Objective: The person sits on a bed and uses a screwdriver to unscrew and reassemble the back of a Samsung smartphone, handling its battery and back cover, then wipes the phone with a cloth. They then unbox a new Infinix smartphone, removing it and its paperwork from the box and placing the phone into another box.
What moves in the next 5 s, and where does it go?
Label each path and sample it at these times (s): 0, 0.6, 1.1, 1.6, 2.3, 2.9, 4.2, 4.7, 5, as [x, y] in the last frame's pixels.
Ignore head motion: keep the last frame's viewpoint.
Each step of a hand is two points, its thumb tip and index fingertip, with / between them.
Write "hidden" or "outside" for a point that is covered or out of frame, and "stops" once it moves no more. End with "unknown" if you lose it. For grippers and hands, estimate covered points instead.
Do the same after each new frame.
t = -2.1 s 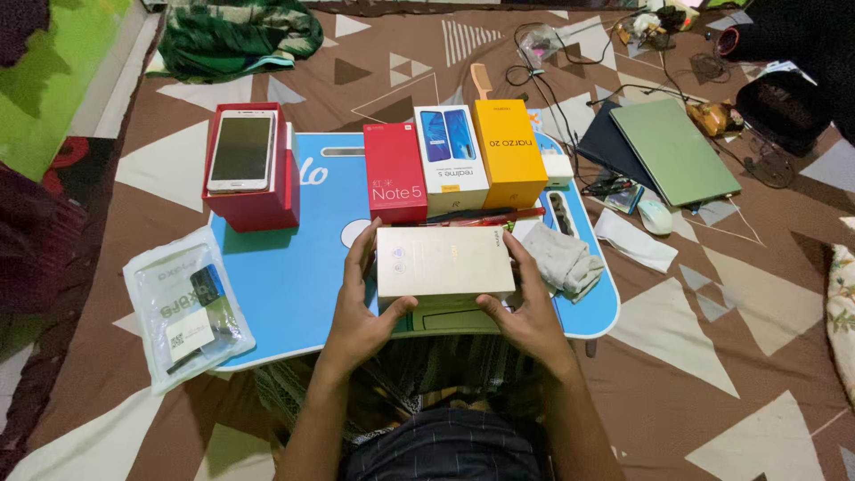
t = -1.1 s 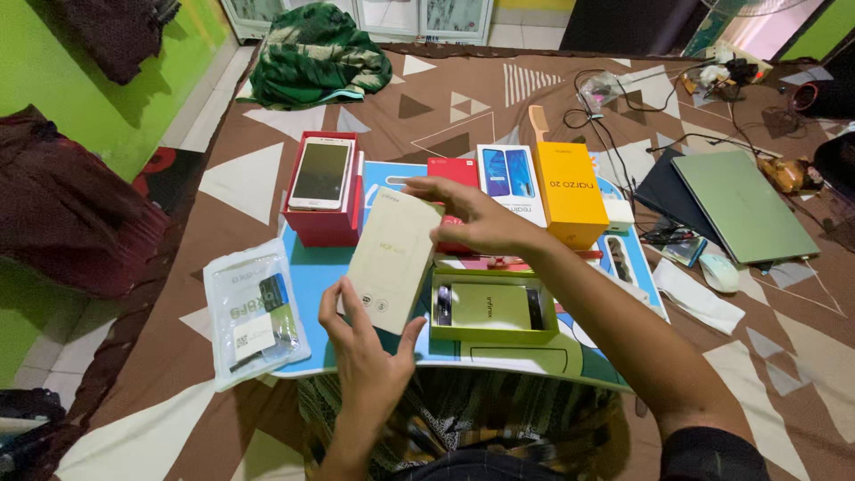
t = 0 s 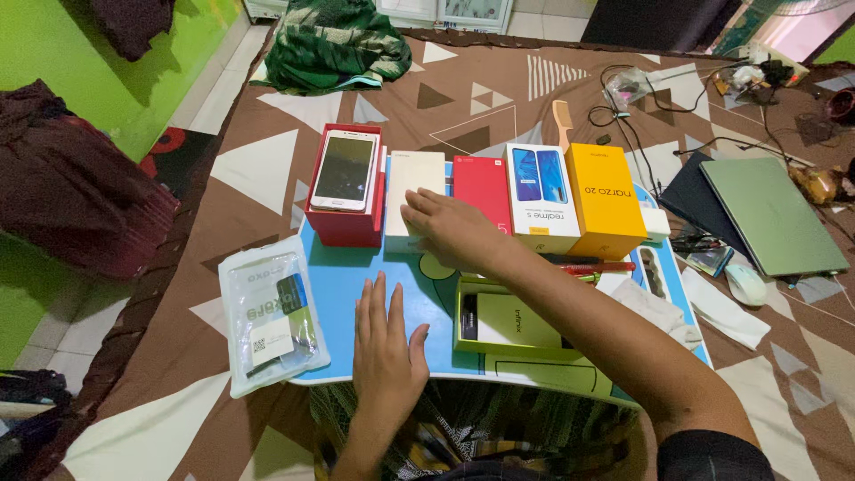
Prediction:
pale Infinix paper envelope: [514, 321] [514, 321] [518, 325] [523, 327] [484, 317] [451, 302] [451, 282] [458, 294] [472, 300]
blue card: hidden hidden hidden hidden [540, 322] [540, 322] [479, 308] stops
left hand: [422, 326]/[396, 285] [424, 327]/[406, 293] [518, 366]/[492, 285] [513, 363]/[486, 283] [472, 321]/[482, 328] [440, 311]/[451, 325] [449, 316]/[461, 310] [463, 328]/[463, 308] [472, 337]/[469, 304]
right hand: [424, 248]/[406, 209] [494, 275]/[494, 262] [551, 351]/[545, 308] [550, 329]/[564, 315] [560, 328]/[557, 322] [532, 348]/[549, 308] [499, 342]/[509, 305] [489, 331]/[508, 300] [521, 317]/[511, 287]

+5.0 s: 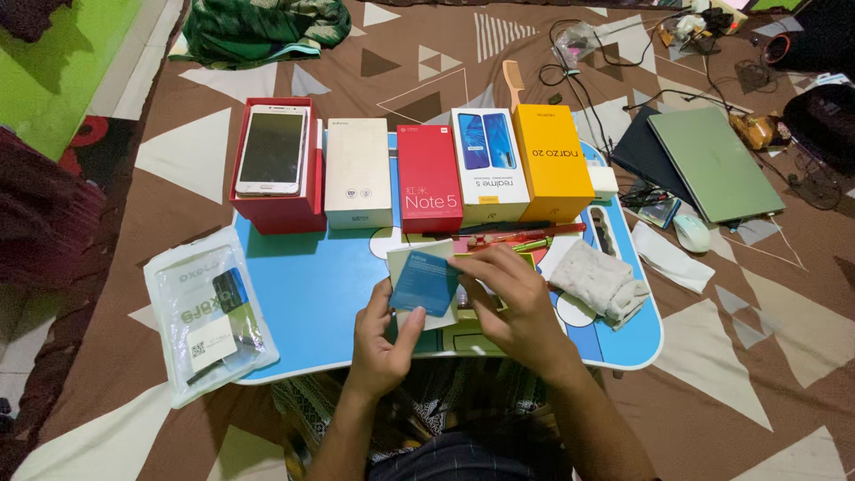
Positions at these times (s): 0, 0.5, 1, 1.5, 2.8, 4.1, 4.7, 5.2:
pale Infinix paper envelope: [421, 274] [415, 279] [391, 277] [389, 275] [391, 275] hidden hidden hidden
blue card: [423, 283] [423, 292] [404, 277] [402, 275] hidden hidden hidden hidden
white booklet with phone picture: [473, 294] [473, 294] [473, 294] [471, 295] [413, 290] [356, 164] [351, 170] [351, 170]
left hand: [421, 311]/[416, 278] [413, 310]/[414, 281] [396, 300]/[375, 262] [394, 298]/[370, 260] [383, 321]/[381, 284] [388, 296]/[351, 252] [414, 324]/[369, 258] [472, 333]/[430, 243]
right hand: [468, 286]/[453, 257] [479, 263]/[481, 252] [495, 315]/[487, 267] [494, 317]/[499, 279] [436, 291]/[438, 286] [370, 154]/[369, 157] [406, 220]/[411, 218] [493, 318]/[479, 275]

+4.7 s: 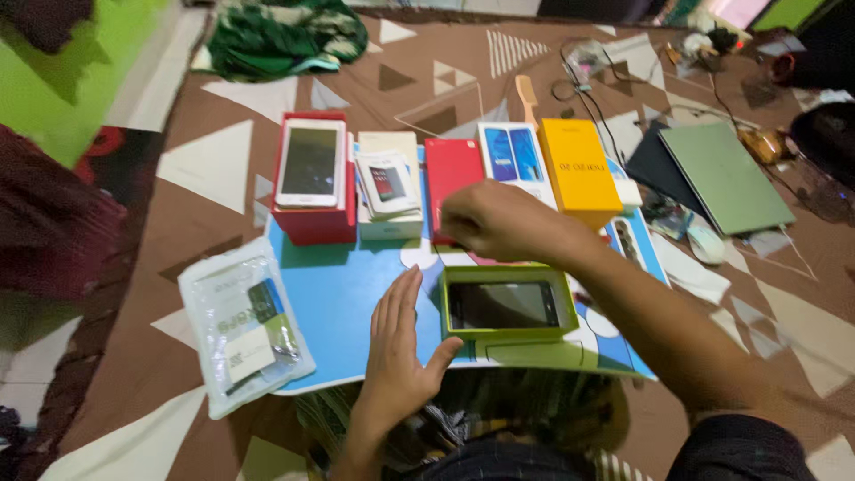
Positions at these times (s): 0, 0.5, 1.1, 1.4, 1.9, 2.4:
black Infinix smartphone: [502, 305] [502, 305] [502, 305] [503, 318] [509, 321] [545, 292]
left hand: [460, 338]/[415, 272] [515, 346]/[474, 257] [508, 351]/[465, 261] [499, 350]/[460, 256] [489, 350]/[455, 259] [498, 356]/[468, 263]
right hand: [451, 234]/[455, 232] [531, 331]/[516, 288] [527, 330]/[516, 288] [497, 335]/[455, 314] [502, 316]/[464, 297] [556, 291]/[547, 269]

